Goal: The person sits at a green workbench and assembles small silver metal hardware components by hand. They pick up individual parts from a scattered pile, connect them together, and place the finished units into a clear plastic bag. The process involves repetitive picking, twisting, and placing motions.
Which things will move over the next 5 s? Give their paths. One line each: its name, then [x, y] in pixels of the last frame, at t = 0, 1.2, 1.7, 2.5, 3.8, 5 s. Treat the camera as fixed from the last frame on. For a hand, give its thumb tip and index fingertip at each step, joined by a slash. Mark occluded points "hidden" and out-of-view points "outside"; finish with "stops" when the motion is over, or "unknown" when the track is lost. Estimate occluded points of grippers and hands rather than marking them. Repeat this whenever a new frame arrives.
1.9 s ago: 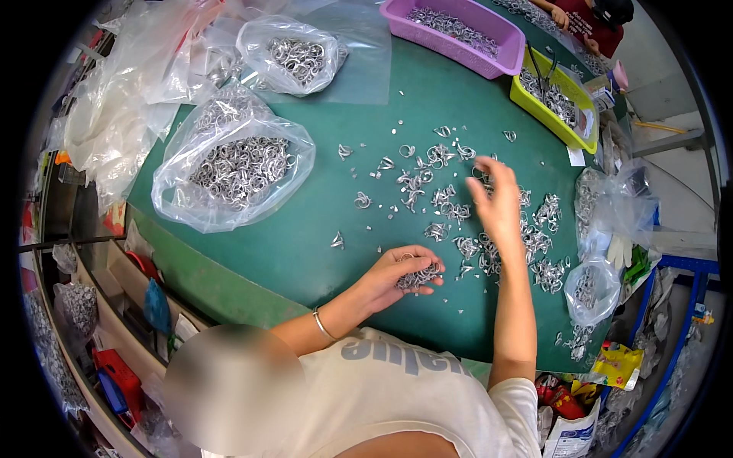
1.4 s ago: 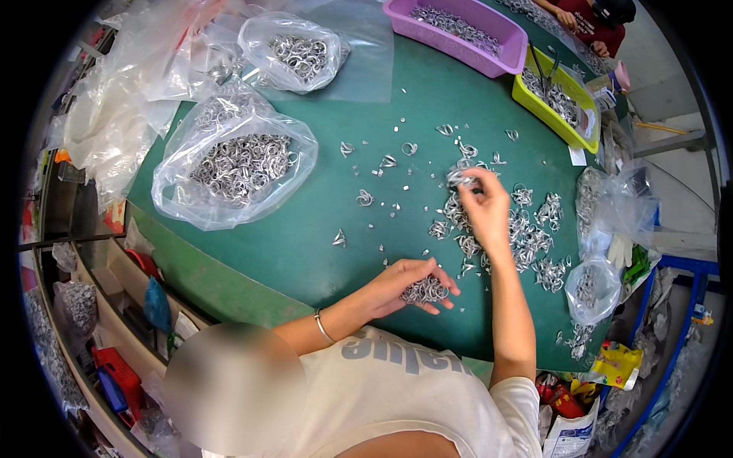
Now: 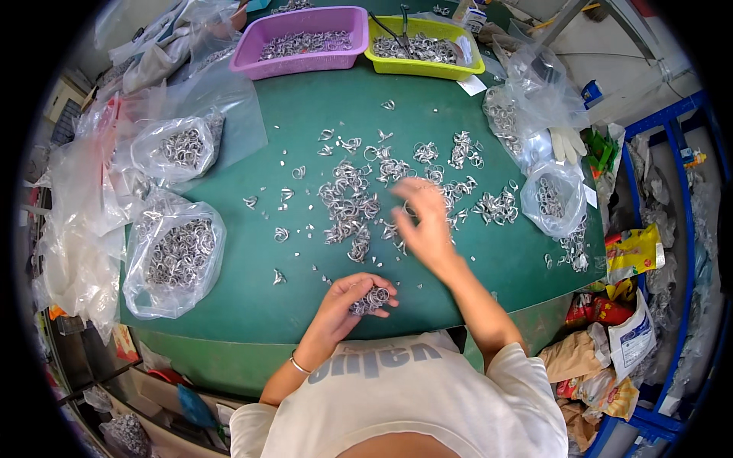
handful of silver metal rings: [369, 301] [397, 303] [397, 299] [384, 281] [385, 294] [374, 287]
left hand: [368, 280]/[386, 285] [399, 280]/[412, 289] [397, 275]/[411, 284] [370, 253]/[398, 254] [376, 262]/[393, 281] [367, 249]/[388, 259]
right hand: [399, 212]/[398, 192] [444, 174]/[451, 167] [427, 194]/[432, 185] [424, 232]/[424, 225] [402, 200]/[405, 196] [382, 272]/[375, 266]

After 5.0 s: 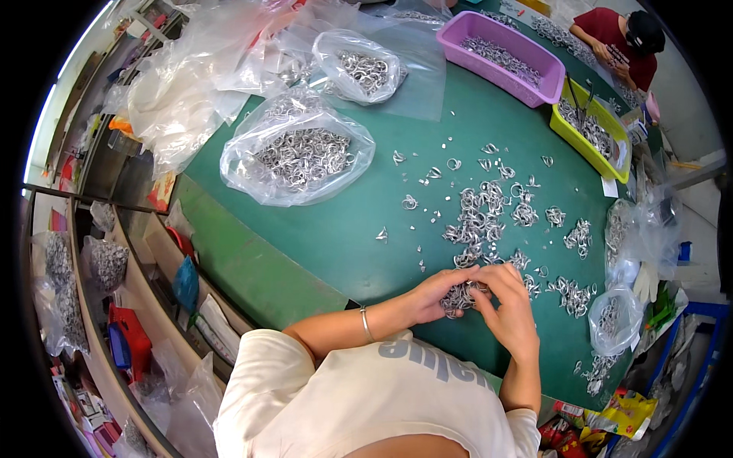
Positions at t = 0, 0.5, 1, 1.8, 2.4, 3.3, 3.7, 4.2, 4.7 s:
handful of silver metal rings: [460, 297] [328, 170] hidden hidden hidden hidden hidden hidden hidden
left hand: [472, 263]/[482, 282] [318, 144]/[330, 145] [328, 176]/[319, 153] [462, 235]/[481, 229] [416, 197]/[428, 175] [471, 234]/[475, 233] [479, 246]/[494, 255] [458, 251]/[462, 234] [467, 276]/[483, 265]
right hand: [479, 289]/[479, 281] [490, 286]/[490, 282] [532, 299]/[541, 291] [547, 284]/[555, 279] [518, 270]/[522, 260] [535, 239]/[525, 251] [494, 230]/[511, 205] [512, 248]/[525, 223] [560, 252]/[557, 242]

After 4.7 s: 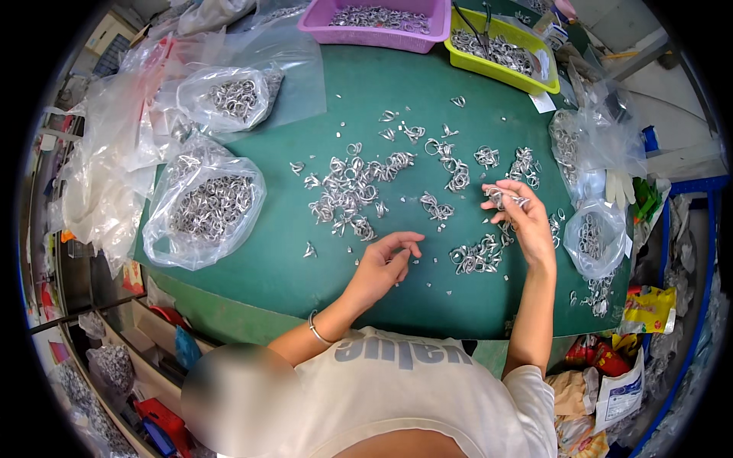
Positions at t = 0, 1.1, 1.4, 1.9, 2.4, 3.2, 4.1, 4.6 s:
left hand: [409, 257]/[422, 239] [402, 184]/[405, 177] [408, 182]/[409, 172] [420, 188]/[417, 183] [430, 210]/[438, 191] [486, 262]/[498, 250] [493, 252]/[498, 243] [498, 222]/[506, 222]
right hand: [504, 194]/[497, 184] [501, 205]/[497, 208] [508, 197]/[509, 202] [522, 205]/[520, 207] [507, 227]/[516, 223] [557, 226]/[562, 217] [529, 191]/[534, 182] [522, 181]/[527, 177]

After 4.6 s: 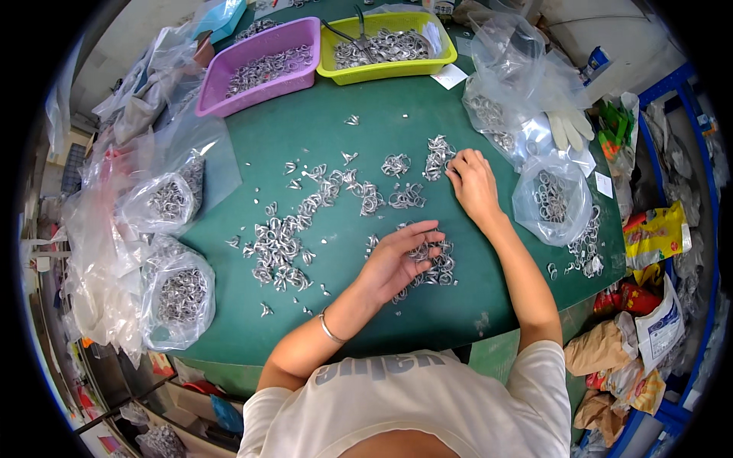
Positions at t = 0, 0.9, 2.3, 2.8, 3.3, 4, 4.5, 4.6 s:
small bunch of silver metal rings: [419, 252] [408, 248] [401, 254] [400, 256] [395, 254] [391, 256] stops
tangled cluster of silver rings: [438, 157] [434, 158] [424, 184] [411, 194] [409, 195] [445, 185] [480, 164] [470, 177]
left hand: [421, 232]/[435, 226] [410, 229]/[428, 226] [404, 241]/[414, 228] [405, 245]/[414, 231] [402, 246]/[410, 229] [382, 230]/[406, 231] stops
right hand: [448, 172]/[451, 166] [428, 175]/[431, 146] [487, 163]/[487, 165] [421, 196]/[420, 184] [471, 159]/[469, 151] [459, 166]/[449, 178] [492, 150]/[487, 156] [480, 157]/[481, 159]

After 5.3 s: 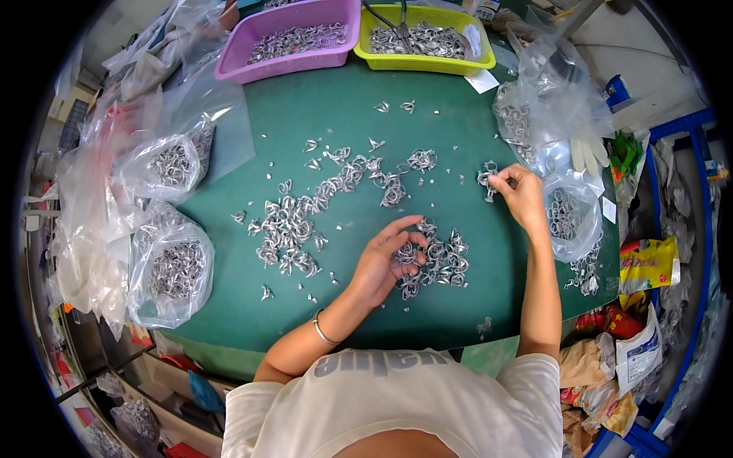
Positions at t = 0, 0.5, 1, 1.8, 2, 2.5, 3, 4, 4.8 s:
small bunch of silver metal rings: [405, 253] [391, 258] [387, 247] [371, 271] [376, 270] [373, 267] [373, 268] [364, 295] [349, 323]
left hand: [405, 231]/[420, 223] [396, 233]/[412, 214] [387, 220]/[408, 226] [380, 250]/[391, 246] [384, 249]/[395, 248] [381, 245]/[392, 245] [381, 244]/[393, 244] [375, 273]/[386, 275] [358, 301]/[368, 304]
right hand: [491, 181]/[499, 184] [410, 182]/[409, 174] [381, 172]/[369, 140] [408, 178]/[402, 166] [435, 155]/[428, 151] [464, 133]/[457, 126] [441, 140]/[431, 139] [333, 247]/[300, 200] [399, 190]/[393, 182]

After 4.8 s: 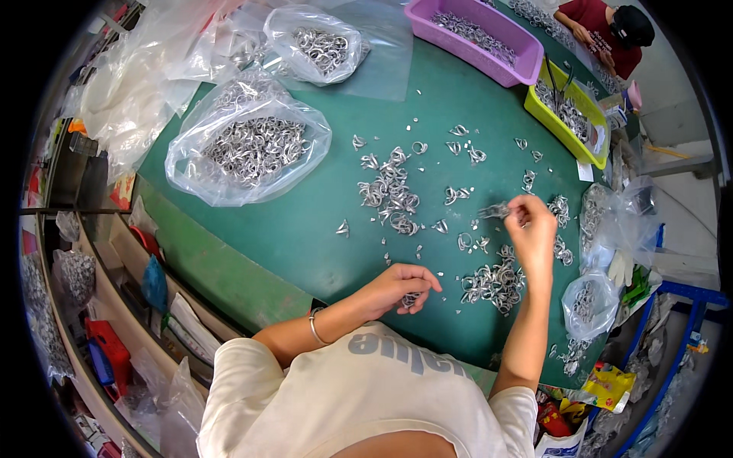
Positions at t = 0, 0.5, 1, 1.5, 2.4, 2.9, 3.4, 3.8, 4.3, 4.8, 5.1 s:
small bunch of silver metal rings: [409, 299] [405, 305] [406, 311] hidden hidden [401, 299] [407, 286] stops
clump of silver metal rings: hidden hidden hidden hidden [457, 219] [497, 191] [486, 156] [468, 149] [459, 143] [466, 134] [530, 138]
right hand: [513, 214]/[512, 206] [527, 218]/[530, 209] [490, 244]/[495, 236] [459, 242]/[466, 238] [442, 219]/[448, 210] [490, 189]/[500, 174] [481, 159]/[486, 151] [464, 151]/[467, 141] [446, 146]/[456, 135] [455, 138]/[465, 129] [509, 133]/[517, 130]

